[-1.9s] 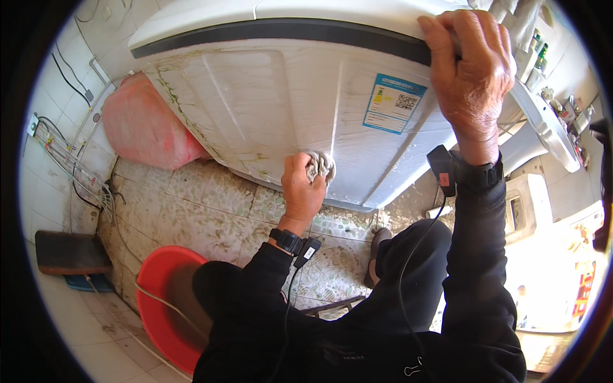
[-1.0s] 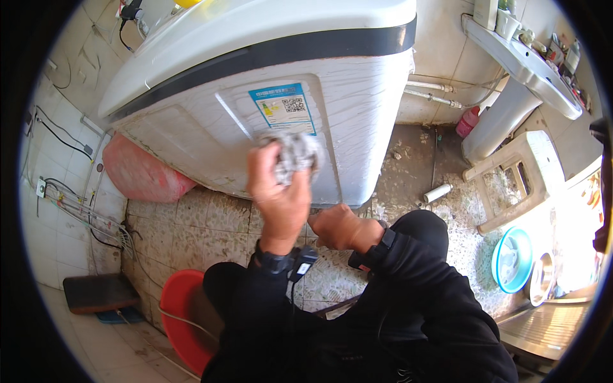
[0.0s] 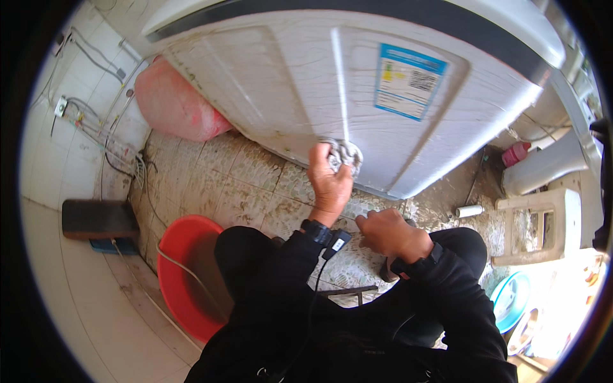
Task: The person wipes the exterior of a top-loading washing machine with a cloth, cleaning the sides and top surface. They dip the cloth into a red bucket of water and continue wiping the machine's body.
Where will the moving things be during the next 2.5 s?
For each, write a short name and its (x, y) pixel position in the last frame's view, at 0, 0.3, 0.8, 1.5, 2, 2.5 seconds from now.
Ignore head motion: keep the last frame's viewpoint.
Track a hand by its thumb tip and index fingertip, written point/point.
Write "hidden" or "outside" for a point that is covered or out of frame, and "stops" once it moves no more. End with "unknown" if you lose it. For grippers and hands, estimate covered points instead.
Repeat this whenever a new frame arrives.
gray cleaning cloth: (342, 156) (319, 155) (285, 148) (305, 157) (322, 174) (368, 191)
left hand: (341, 159)/(332, 145) (322, 152)/(312, 143) (284, 144)/(275, 139) (302, 154)/(295, 149) (316, 167)/(313, 164) (367, 186)/(365, 180)
right hand: (363, 245)/(367, 228) (358, 244)/(363, 228) (353, 246)/(356, 229) (356, 247)/(357, 229) (356, 251)/(357, 231) (370, 259)/(374, 242)

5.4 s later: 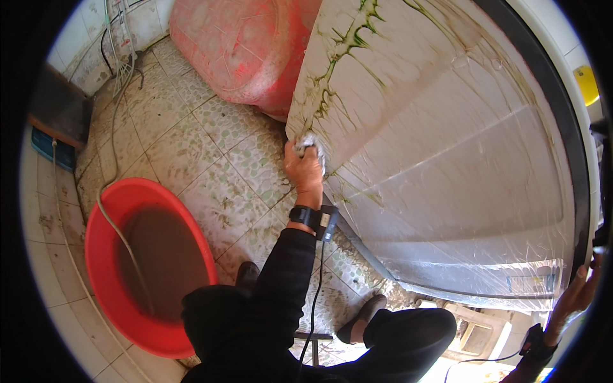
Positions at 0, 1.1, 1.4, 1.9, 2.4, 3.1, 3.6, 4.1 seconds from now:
gray cleaning cloth: (310, 150) (317, 60) outside outside (292, 101) (287, 133) (307, 165) (344, 233)
left hand: (310, 146)/(302, 138) (319, 59)/(311, 47) outside outside (292, 96)/(286, 90) (282, 124)/(280, 129) (302, 156)/(299, 152) (339, 223)/(337, 221)
right hand: (585, 270)/(596, 250) (576, 271)/(592, 247) (572, 270)/(589, 249) (572, 272)/(592, 247) (577, 269)/(593, 246) (580, 271)/(596, 255) unknown

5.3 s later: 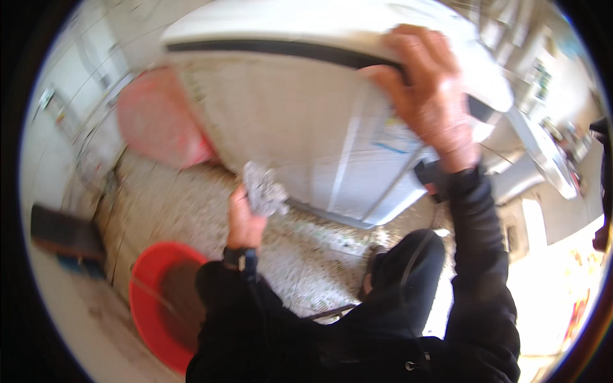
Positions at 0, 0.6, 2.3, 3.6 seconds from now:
gray cleaning cloth: (263, 190) (302, 198) (273, 206) (279, 201)
left hand: (247, 179)/(263, 173) (289, 186)/(300, 178) (272, 197)/(276, 191) (275, 193)/(281, 185)
right hand: (376, 74)/(395, 53) (310, 219)/(319, 198) (320, 207)/(335, 190) (327, 208)/(341, 193)

